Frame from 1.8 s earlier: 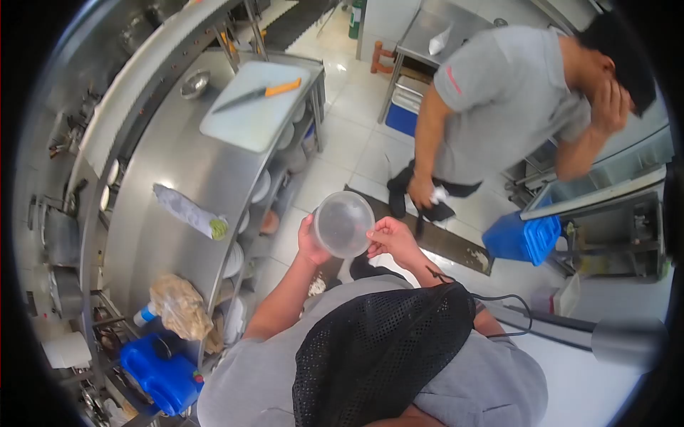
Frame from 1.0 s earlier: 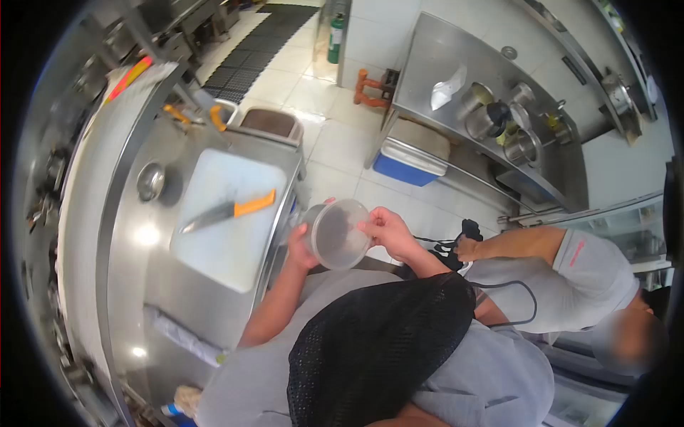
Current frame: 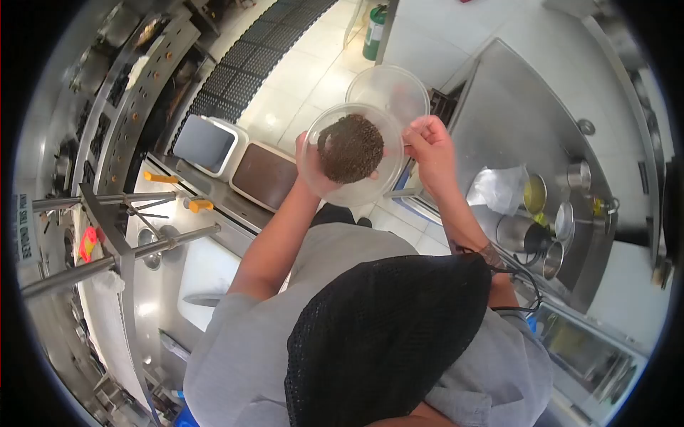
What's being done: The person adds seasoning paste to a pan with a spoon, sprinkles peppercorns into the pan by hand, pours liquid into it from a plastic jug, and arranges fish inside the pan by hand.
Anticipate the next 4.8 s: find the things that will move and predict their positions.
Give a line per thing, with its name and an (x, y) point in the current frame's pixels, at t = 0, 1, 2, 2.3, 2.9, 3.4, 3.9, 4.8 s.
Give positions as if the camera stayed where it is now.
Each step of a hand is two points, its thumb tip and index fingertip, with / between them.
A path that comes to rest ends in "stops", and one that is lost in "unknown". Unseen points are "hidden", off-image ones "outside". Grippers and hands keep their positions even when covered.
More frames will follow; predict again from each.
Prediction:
clear plastic tub of peppercorns: (351, 153) (293, 0) outside outside (158, 1) (139, 17) (135, 20) (145, 13)
round clear plastic lid: (389, 97) outside outside outside outside (131, 16) (127, 22) (135, 20)
left hand: (334, 143)/(361, 118) outside (183, 5)/outside (173, 0)/outside (145, 12)/(155, 3) (126, 29)/(134, 22) (124, 29)/(129, 24) (135, 21)/(137, 20)
right hand: (410, 131)/(415, 126) outside outside outside (162, 5)/(162, 7) (132, 17)/(132, 19) stops

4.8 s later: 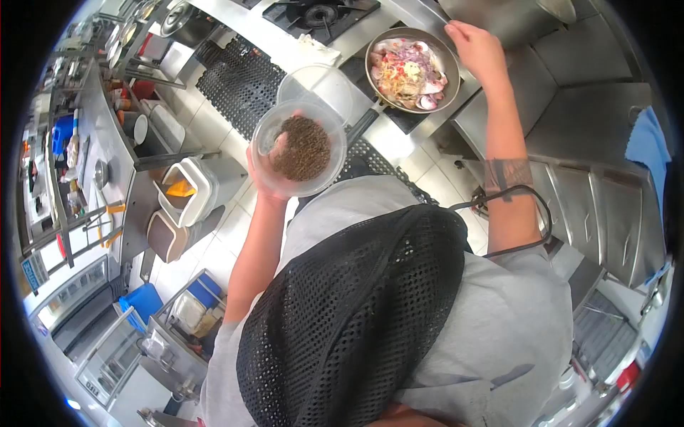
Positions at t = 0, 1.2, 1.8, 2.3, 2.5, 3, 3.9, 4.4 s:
clear plastic tub of peppercorns: (298, 148) (324, 141) (321, 145) (312, 153) (308, 155) (307, 153) (321, 144) (327, 154)
round clear plastic lid: (316, 94) (345, 101) (325, 82) (331, 101) (327, 103) (323, 104) (342, 104) (339, 98)
left hand: (252, 132)/(298, 112) (274, 131)/(318, 122) (268, 135)/(309, 115) (268, 140)/(317, 121) (256, 146)/(310, 122) (254, 143)/(306, 121) (284, 134)/(324, 121) (283, 133)/(326, 119)
right hand: (451, 32)/(454, 27) (311, 177)/(312, 174) (322, 123)/(315, 113) (432, 42)/(427, 36) (438, 33)/(436, 27) (412, 29)/(407, 22) (318, 175)/(316, 168) (314, 157)/(309, 157)

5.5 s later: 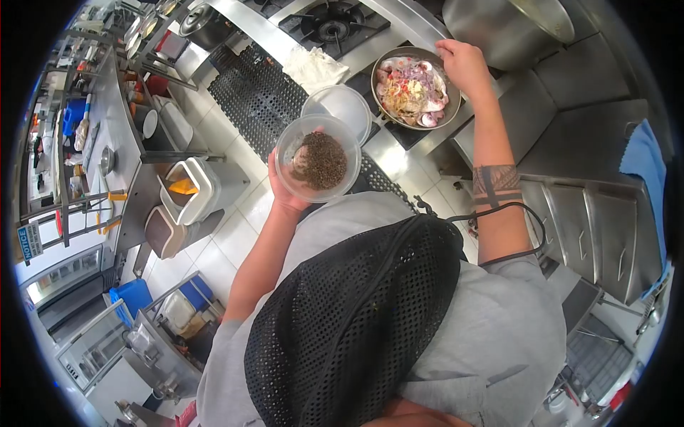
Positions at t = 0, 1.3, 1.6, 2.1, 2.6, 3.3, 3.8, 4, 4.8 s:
clear plastic tub of peppercorns: (317, 159) (206, 255) (199, 285) (185, 305) (152, 316) (121, 307) (108, 292) (103, 291) (82, 254)
round clear plastic lid: (338, 111) (209, 217) (198, 278) (184, 305) (152, 316) (121, 307) (107, 292) (103, 290) (82, 254)
left hand: (269, 146)/(317, 127) (186, 263)/(194, 239) (186, 299)/(187, 281) (187, 317)/(188, 305) (157, 329)/(157, 319) (121, 313)/(122, 305) (108, 297)/(109, 289) (106, 298)/(107, 290) (82, 260)/(83, 253)
right hand: (444, 48)/(439, 44) (204, 200)/(207, 198) (188, 271)/(191, 261) (172, 308)/(172, 293) (140, 312)/(144, 307) (114, 306)/(114, 295) (99, 288)/(101, 280) (95, 288)/(97, 277) (78, 251)/(81, 243)

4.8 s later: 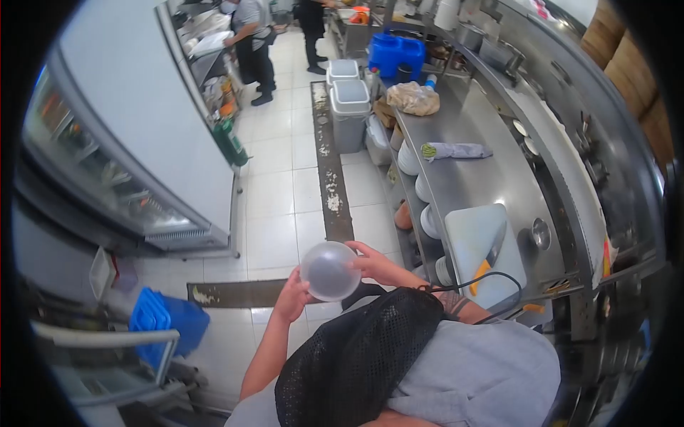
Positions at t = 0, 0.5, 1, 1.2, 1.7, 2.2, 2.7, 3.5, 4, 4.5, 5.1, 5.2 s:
clear plastic tub of peppercorns: (330, 272) (281, 176) (256, 144) (266, 118) (269, 84) (258, 76) (286, 53) (309, 42) (335, 35) (395, 57) (436, 85) (438, 86)
round clear plastic lid: (330, 270) (281, 174) (256, 143) (267, 118) (269, 83) (257, 75) (287, 53) (309, 43) (336, 36) (397, 58) (438, 87) (441, 88)
left hand: (305, 280)/(307, 263) (262, 170)/(266, 169) (238, 136)/(248, 139) (248, 107)/(256, 112) (257, 74)/(262, 81) (250, 69)/(251, 76) (278, 44)/(279, 50) (303, 34)/(305, 40) (324, 24)/(324, 29) (334, 32)/(332, 35) (348, 36)/(346, 39) (349, 36)/(346, 39)
right hand: (350, 263)/(345, 246) (299, 154)/(297, 160) (267, 121)/(270, 128) (274, 100)/(278, 105) (302, 88)/(302, 88) (288, 61)/(286, 62) (312, 54)/(312, 56) (315, 34)/(316, 39) (334, 28)/(334, 32) (390, 46)/(389, 52) (431, 73)/(430, 81) (432, 74)/(429, 83)

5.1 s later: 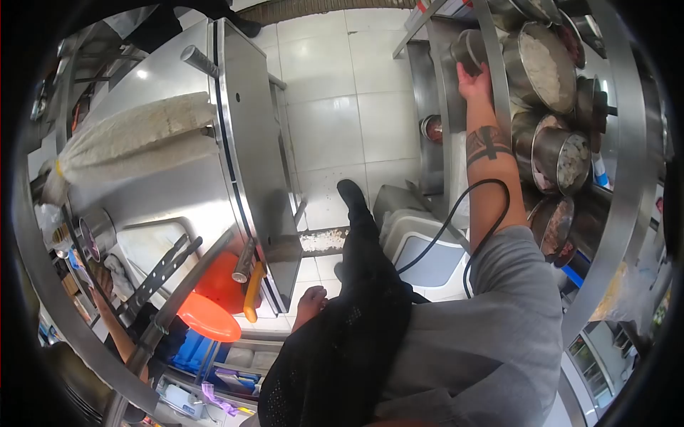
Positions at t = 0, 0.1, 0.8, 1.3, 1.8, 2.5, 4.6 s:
left hand: (324, 291)/(323, 290) (322, 291)/(322, 288) (313, 302)/(313, 297) (189, 321)/(189, 317) (215, 322)/(218, 319) (456, 324)/(453, 318) (616, 230)/(614, 230)
right hand: (483, 62)/(474, 67) (483, 62)/(475, 71) (386, 228)/(384, 227) (405, 333)/(404, 329) (416, 348)/(416, 347) (454, 361)/(451, 361) (586, 271)/(585, 270)

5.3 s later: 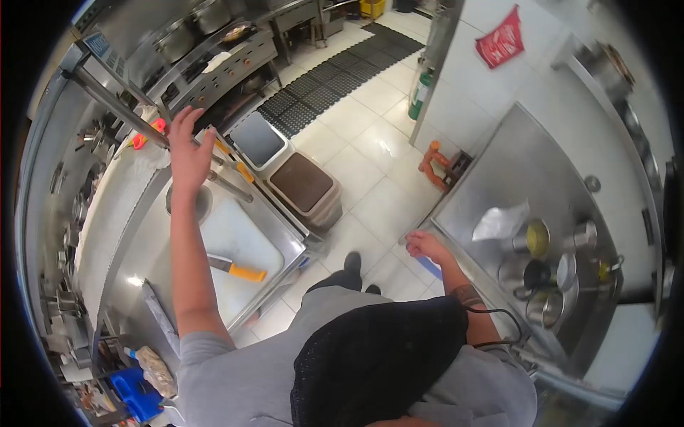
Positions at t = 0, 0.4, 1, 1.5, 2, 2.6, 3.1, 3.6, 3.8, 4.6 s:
left hand: (211, 130)/(203, 111) (198, 94)/(186, 81) (186, 102)/(165, 99) (165, 105)/(157, 108) (148, 112)/(136, 125) (220, 44)/(217, 42) outside outside (470, 17)/(468, 17) (416, 285)/(406, 295)
right hand: (409, 239)/(407, 243) (408, 203)/(407, 208) (402, 146)/(402, 147) (385, 119)/(386, 120) (360, 94)/(357, 95) (298, 75)/(300, 78) (321, 78)/(322, 80) (323, 84)/(320, 88) (325, 102)/(322, 107) (338, 250)/(337, 251)

